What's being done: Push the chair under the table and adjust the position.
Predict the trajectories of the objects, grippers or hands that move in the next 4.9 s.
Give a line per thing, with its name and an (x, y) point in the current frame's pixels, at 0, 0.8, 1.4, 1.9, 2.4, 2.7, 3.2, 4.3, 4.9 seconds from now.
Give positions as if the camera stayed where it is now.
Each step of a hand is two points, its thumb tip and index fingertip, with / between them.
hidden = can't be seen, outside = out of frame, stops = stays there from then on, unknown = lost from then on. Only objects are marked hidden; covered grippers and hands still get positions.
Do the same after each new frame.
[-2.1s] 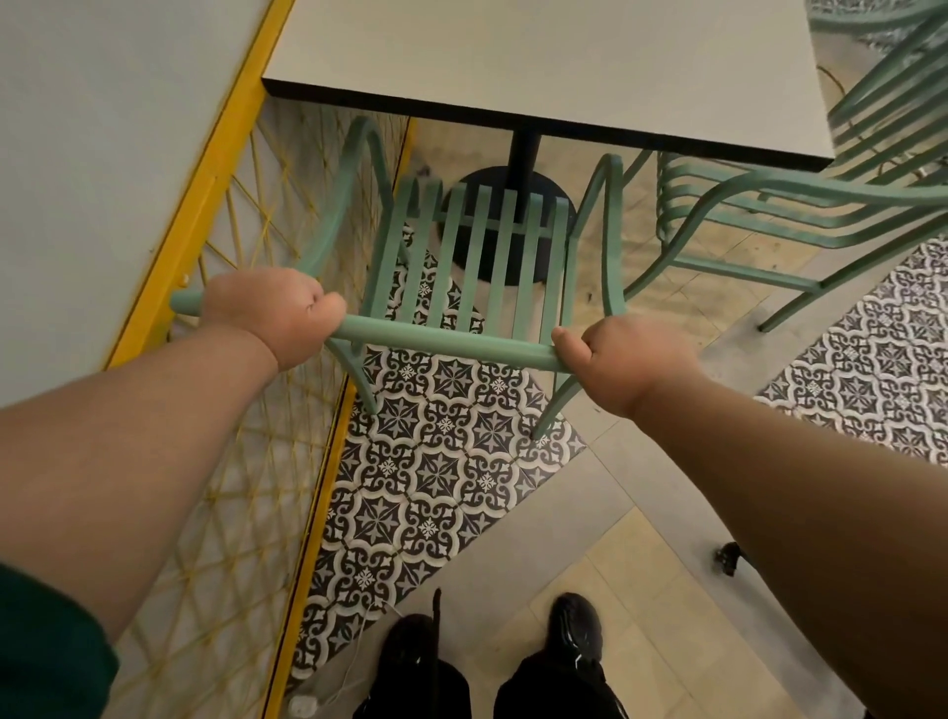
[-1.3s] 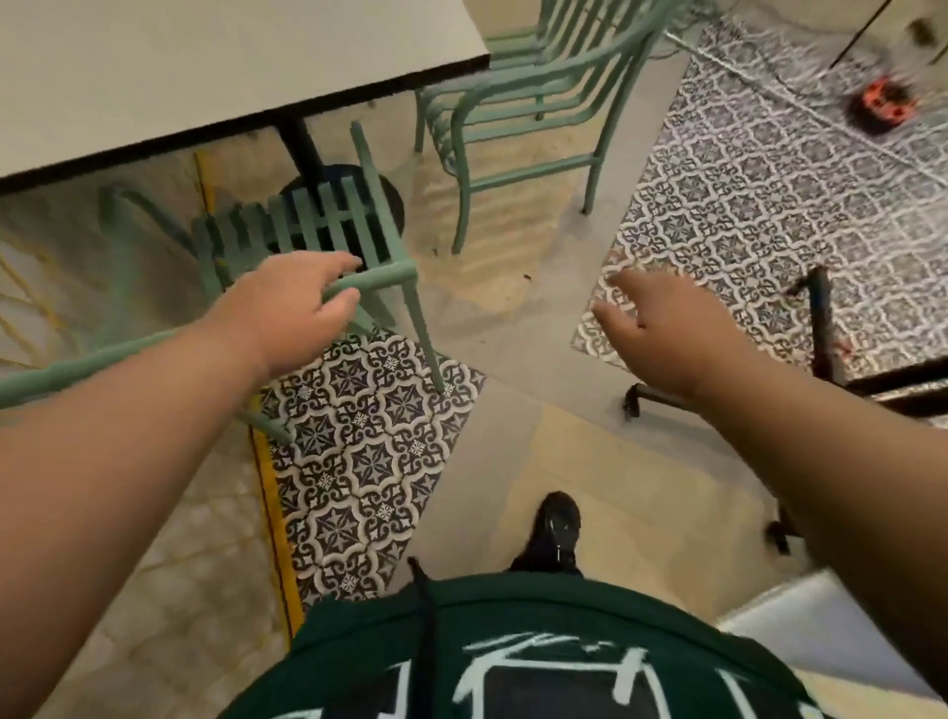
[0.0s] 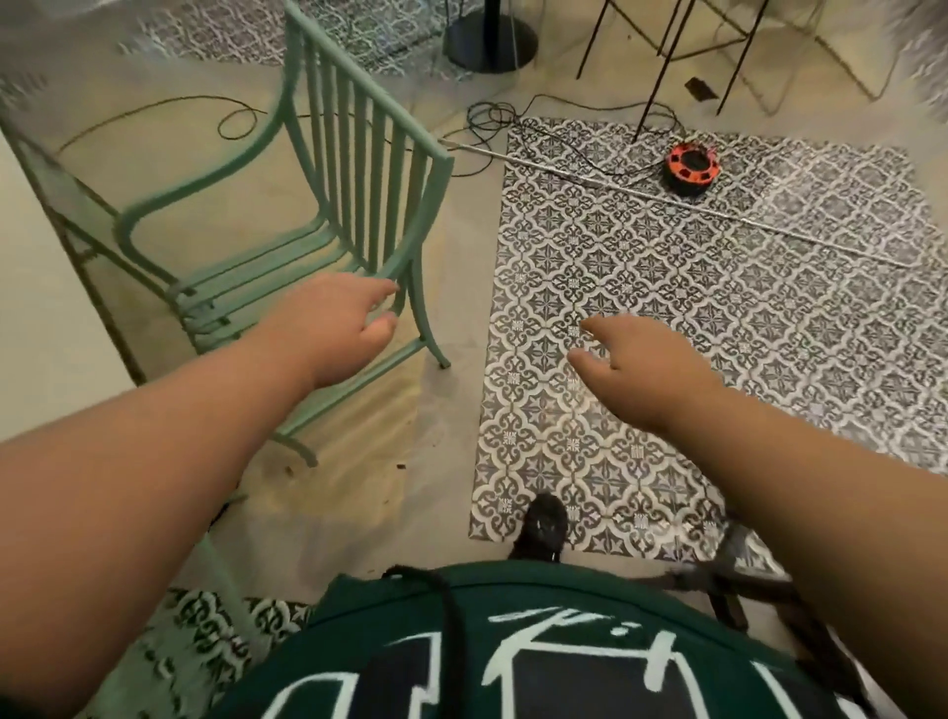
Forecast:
mint green slatted armchair: (318, 245) (318, 245) (318, 245) (318, 245) (318, 245) (318, 245) (316, 265) (270, 259) (255, 248)
left hand: (391, 313)/(393, 281) (389, 120)/(371, 113) (391, 142)/(358, 148) (303, 125)/(269, 143) (358, 109)/(339, 142) (378, 103)/(367, 139) (376, 125)/(407, 134) (323, 156)/(352, 168) (306, 165)/(336, 175)
right hand: (570, 348)/(586, 327) (525, 107)/(522, 98) (467, 36)/(446, 33) (336, 33)/(316, 44) (299, 33)/(282, 59) (304, 20)/(289, 55) (313, 54)/(325, 52) (253, 77)/(269, 74) (238, 81)/(255, 78)

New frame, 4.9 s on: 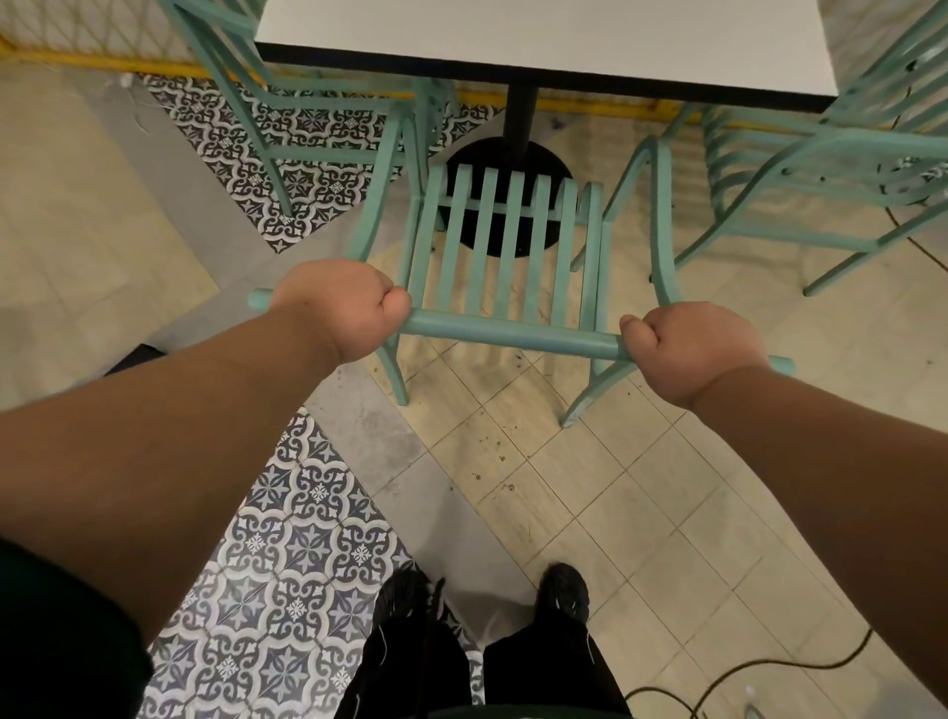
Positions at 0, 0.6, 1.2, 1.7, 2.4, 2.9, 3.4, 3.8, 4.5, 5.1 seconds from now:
mint green slatted armchair: (508, 274) (507, 268) (506, 261) (512, 242) (513, 222) (514, 220) (623, 219) stops
left hand: (396, 282)/(369, 315) (396, 274)/(371, 306) (418, 263)/(372, 302) (427, 225)/(384, 262) (430, 193)/(388, 229) (430, 189)/(389, 226) (471, 114)/(455, 130) (529, 112)/(513, 116) outside/(924, 130) outside
right hand: (632, 310)/(659, 356) (632, 299)/(656, 342) (601, 284)/(654, 335) (606, 247)/(652, 299) (606, 212)/(654, 264) (608, 214)/(641, 257) (694, 131)/(709, 155) (766, 164)/(769, 185) outside outside

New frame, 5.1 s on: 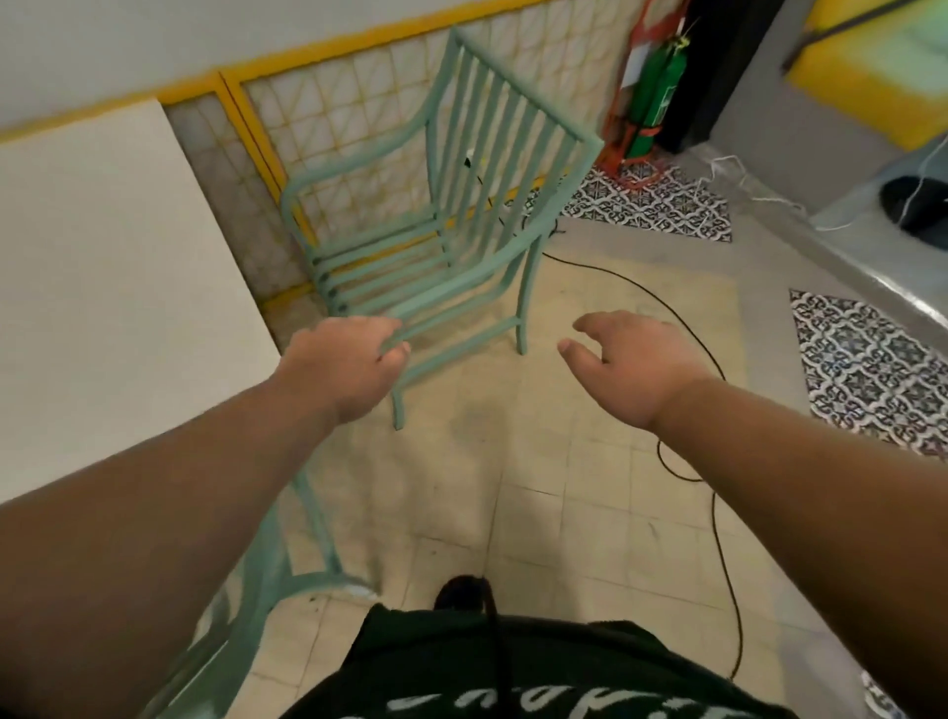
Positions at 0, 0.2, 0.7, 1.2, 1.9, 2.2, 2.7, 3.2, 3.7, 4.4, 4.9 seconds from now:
mint green slatted armchair: (441, 237) (441, 237) (441, 237) (441, 237) (441, 237) (441, 237) (441, 237) (441, 237) (436, 234) (400, 240) (376, 242)
left hand: (403, 340)/(397, 319) (451, 273)/(442, 262) (499, 195)/(479, 195) (465, 107)/(445, 116) (514, 77)/(485, 99) (518, 78)/(485, 105) (535, 52)/(510, 83) (539, 61)/(516, 92) (538, 85)/(553, 123) (494, 88)/(508, 133) (465, 94)/(481, 140)
right hand: (563, 338)/(580, 336) (592, 281)/(604, 289) (618, 146)/(620, 161) (567, 55)/(568, 73) (535, 5)/(527, 20) (514, 15)/(509, 30) (488, 10)/(473, 29) (476, 11)/(462, 31) (485, 67)/(492, 64) (441, 74)/(451, 72) (414, 77)/(424, 78)

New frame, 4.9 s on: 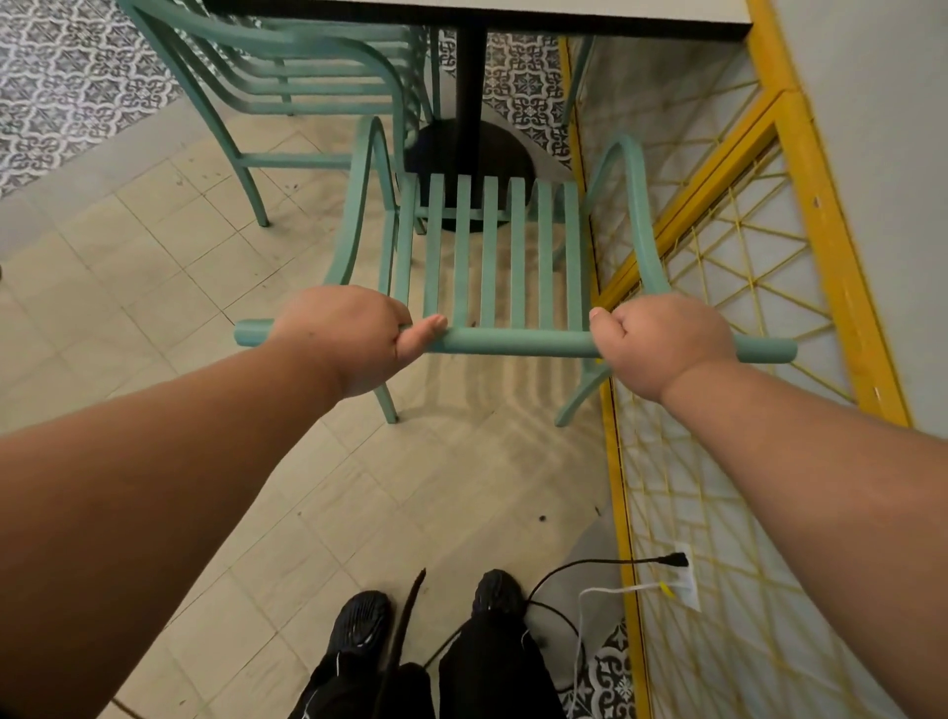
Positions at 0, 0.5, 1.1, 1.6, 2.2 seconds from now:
mint green slatted armchair: (496, 282) (500, 272) (504, 253) (512, 214) (511, 209)
left hand: (447, 321)/(394, 349) (453, 304)/(398, 337) (456, 287)/(369, 316) (478, 220)/(393, 257) (487, 213)/(400, 251)
right hand: (601, 300)/(629, 350) (591, 289)/(623, 341) (590, 277)/(647, 323) (599, 215)/(649, 264) (608, 201)/(651, 246)

